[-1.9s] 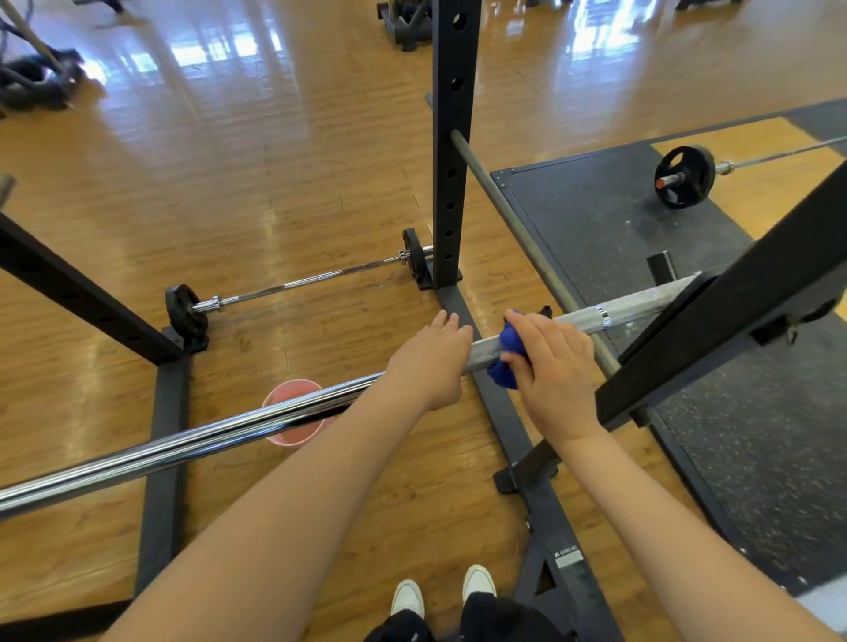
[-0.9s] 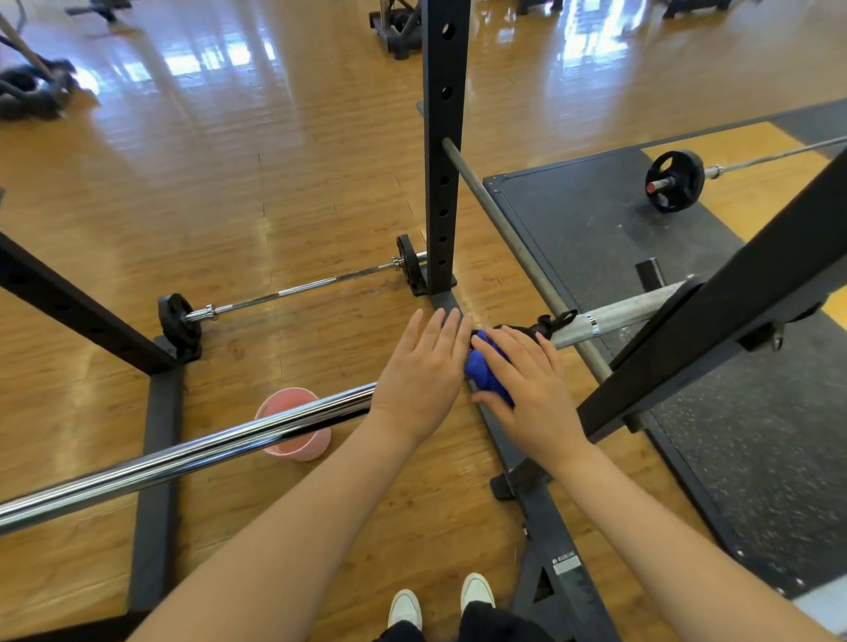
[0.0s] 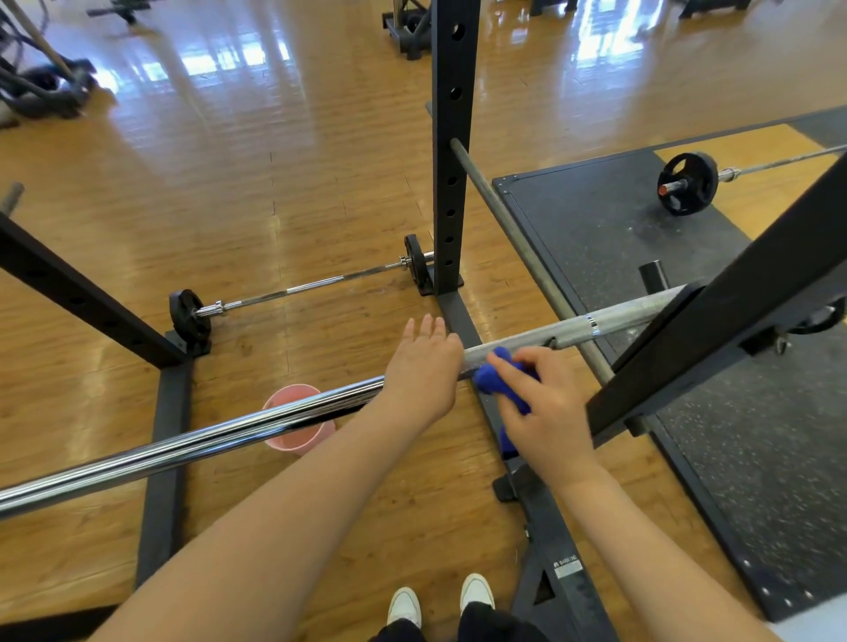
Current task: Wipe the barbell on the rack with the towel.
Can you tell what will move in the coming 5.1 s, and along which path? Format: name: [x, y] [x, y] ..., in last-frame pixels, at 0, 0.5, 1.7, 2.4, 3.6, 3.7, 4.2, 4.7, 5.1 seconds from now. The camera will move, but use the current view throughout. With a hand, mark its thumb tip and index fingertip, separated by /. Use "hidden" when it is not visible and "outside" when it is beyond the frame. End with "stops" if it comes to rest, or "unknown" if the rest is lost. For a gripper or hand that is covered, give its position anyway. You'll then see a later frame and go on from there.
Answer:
blue towel: [502, 380] [512, 373] [464, 381] [508, 372] [504, 366] [477, 372] [455, 378] [439, 400] [434, 394]
left hand: [440, 371]/[455, 325] [468, 380]/[464, 316] [426, 376]/[418, 305] [425, 379]/[420, 312] [424, 370]/[422, 315] stops
right hand: [498, 382]/[493, 351] [476, 373]/[475, 341] [429, 370]/[427, 351] [526, 356]/[514, 333] [473, 359]/[458, 344] [450, 368]/[432, 352] [457, 385]/[437, 350] [461, 387]/[442, 356] [435, 397]/[424, 372]

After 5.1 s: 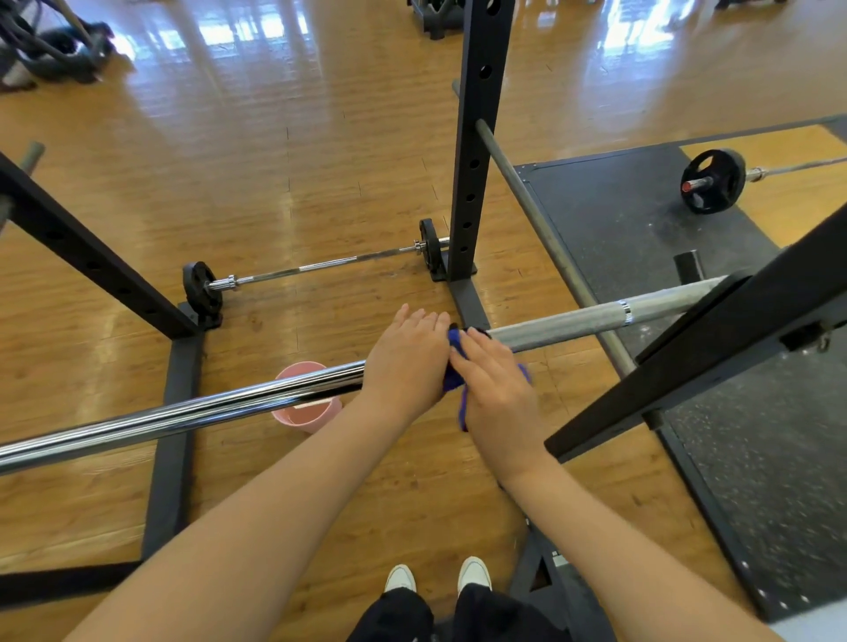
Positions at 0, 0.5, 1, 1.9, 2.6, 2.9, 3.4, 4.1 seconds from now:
blue towel: [462, 371] [452, 397] [460, 357] [522, 340] [465, 359] [505, 351] [546, 336] [538, 350]
left hand: [449, 346]/[453, 291] [447, 339]/[453, 294] [427, 359]/[433, 324] [429, 368]/[435, 332] [431, 360]/[436, 340] [428, 371]/[431, 326] [438, 362]/[435, 308] [440, 370]/[436, 337]
right hand: [463, 374]/[452, 349] [461, 362]/[452, 342] [463, 352]/[452, 331] [518, 349]/[510, 315] [478, 355]/[461, 331] [504, 352]/[493, 323] [557, 340]/[532, 315] [528, 372]/[540, 308]

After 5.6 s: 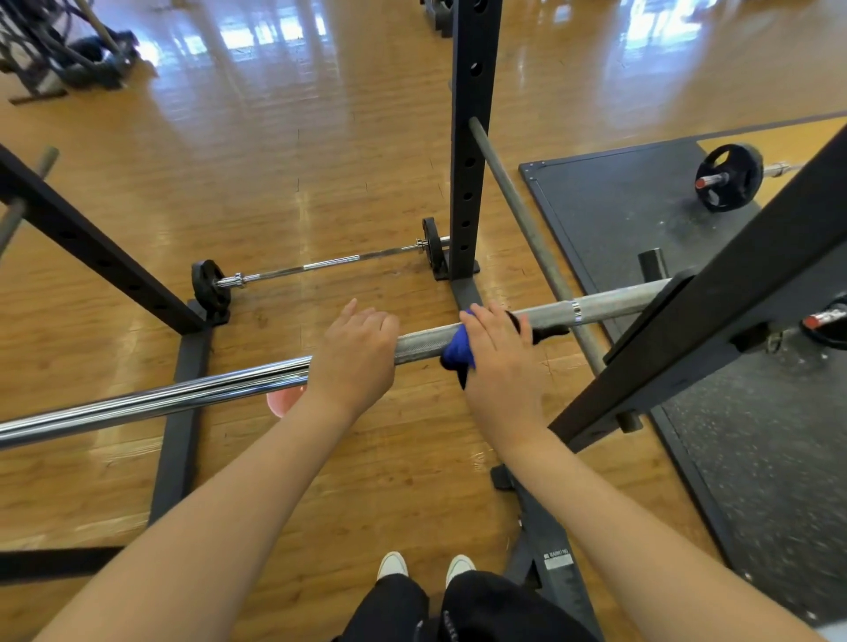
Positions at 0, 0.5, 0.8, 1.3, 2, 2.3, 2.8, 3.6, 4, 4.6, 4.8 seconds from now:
blue towel: [463, 347] [498, 347] [496, 337] [478, 356] [528, 341] [514, 348] [545, 343] [558, 338] [561, 340] [563, 332] [563, 330]
left hand: [371, 359]/[383, 349] [402, 335]/[414, 305] [404, 346]/[423, 311] [416, 340]/[432, 280] [441, 353]/[444, 282] [397, 336]/[409, 276] [382, 358]/[395, 314] [391, 364]/[398, 323] [392, 367]/[396, 324] [418, 379]/[402, 358] [396, 336]/[403, 293]
right hand: [475, 362]/[468, 317] [522, 353]/[505, 311] [512, 360]/[494, 310] [504, 359]/[480, 314] [538, 338]/[534, 302] [534, 342]/[515, 304] [563, 341]/[544, 301] [583, 349]/[565, 299] [577, 350]/[559, 299] stops

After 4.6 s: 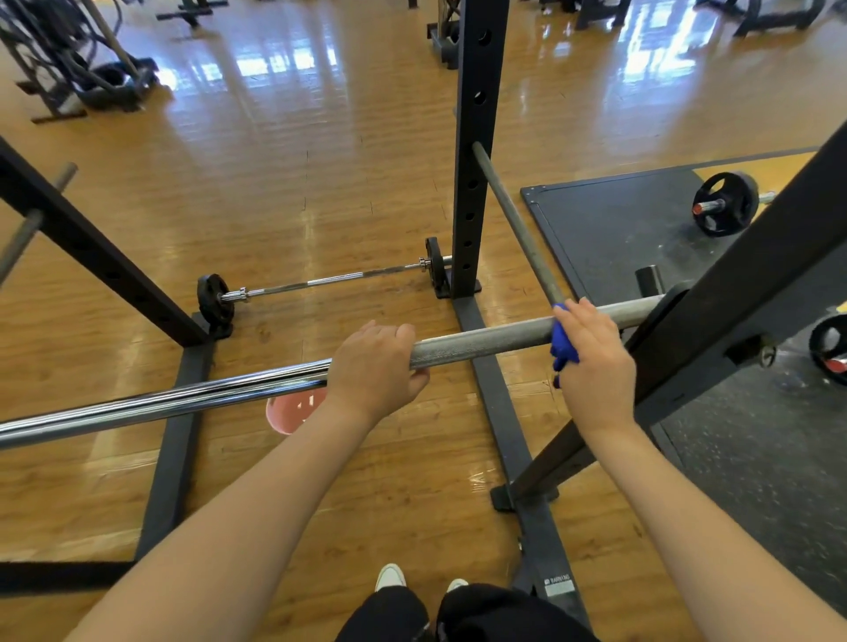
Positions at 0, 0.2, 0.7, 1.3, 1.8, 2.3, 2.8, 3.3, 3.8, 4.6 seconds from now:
blue towel: [562, 344] [562, 342] [539, 353] [540, 343] [561, 338] [592, 329] [588, 342] [570, 334] [525, 346] [589, 330]
left hand: [419, 387]/[404, 367] [398, 345]/[406, 303] [398, 356]/[415, 340] [403, 351]/[421, 294] [408, 349]/[421, 293] [411, 349]/[422, 292] [404, 376]/[414, 328] [396, 352]/[414, 351] [407, 350]/[431, 301] [409, 359]/[426, 338]
right hand: [577, 360]/[564, 312] [572, 361]/[563, 310] [557, 371]/[538, 316] [553, 353]/[542, 315] [565, 350]/[567, 298] [603, 347]/[610, 293] [609, 354]/[607, 297] [572, 359]/[578, 303] [536, 374]/[530, 318] [599, 347]/[596, 295]

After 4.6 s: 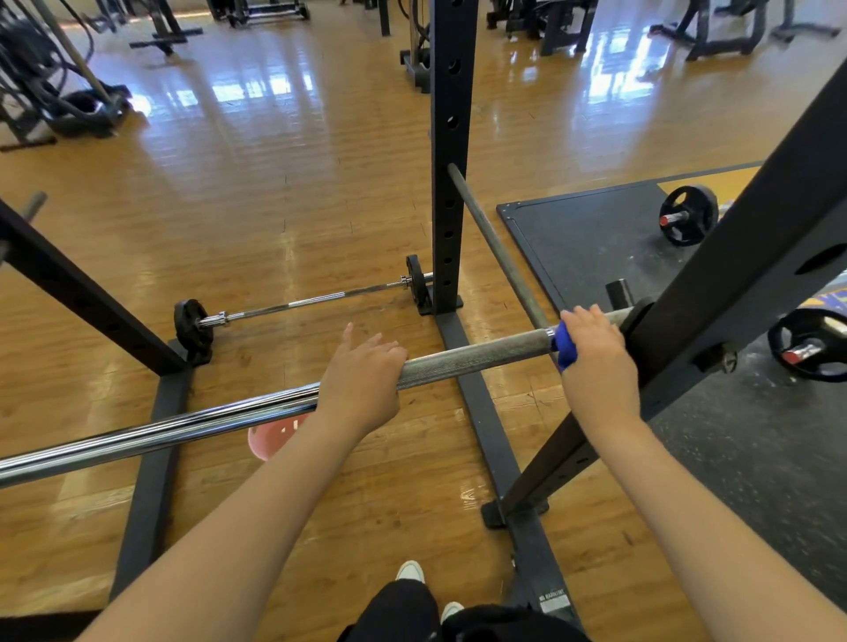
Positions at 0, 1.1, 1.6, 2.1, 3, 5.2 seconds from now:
blue towel: [565, 344] [578, 328] [591, 345] [606, 332] [619, 307] [616, 282]
left hand: [391, 380]/[408, 359] [552, 306]/[584, 304] [570, 326]/[600, 327] [633, 344]/[626, 310] [607, 315]/[654, 299] [609, 260]/[646, 260]
right hand: [575, 360]/[569, 310] [575, 341]/[597, 296] [585, 355]/[615, 324] [634, 370]/[629, 339] [585, 349]/[590, 328] [619, 362]/[613, 344]

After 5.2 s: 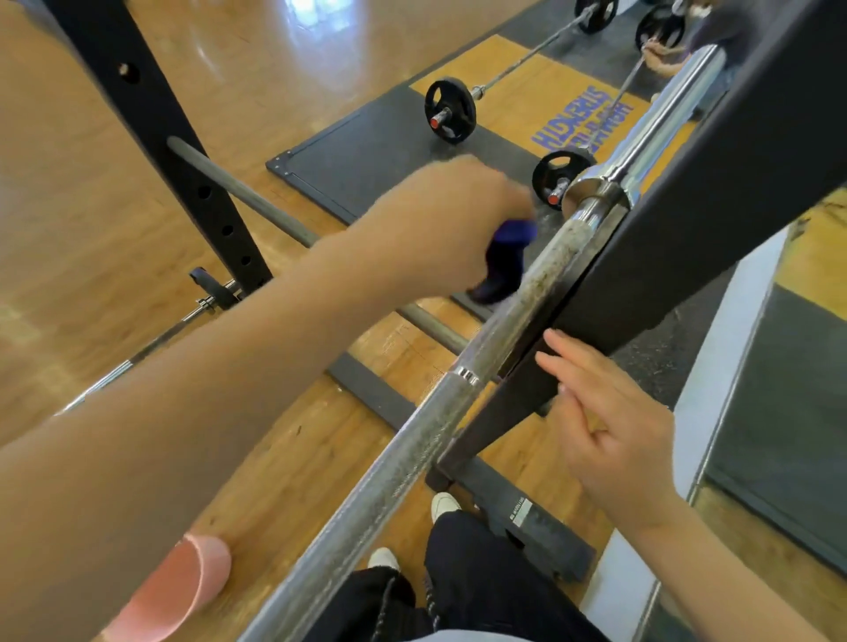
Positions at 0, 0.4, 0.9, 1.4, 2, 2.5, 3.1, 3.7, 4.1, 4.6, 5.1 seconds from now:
blue towel: [504, 258] [499, 308] [492, 370] [544, 241] [521, 264] [450, 331] [416, 456] [406, 507] [401, 498] outside [465, 381]
left hand: [484, 233]/[525, 214] [573, 234]/[572, 240] [474, 366]/[527, 343] [500, 229]/[562, 245] [467, 296]/[532, 307] [461, 447]/[493, 412] [394, 537]/[347, 422] outside outside/[117, 614] outside outside
right hand: [568, 371]/[541, 345] [531, 381]/[509, 343] [550, 386]/[525, 348] [505, 396]/[503, 320] [573, 375]/[548, 337] [526, 360]/[501, 315] [407, 507]/[372, 441] [387, 550]/[332, 480] [405, 530]/[344, 490] outside [474, 430]/[443, 372]

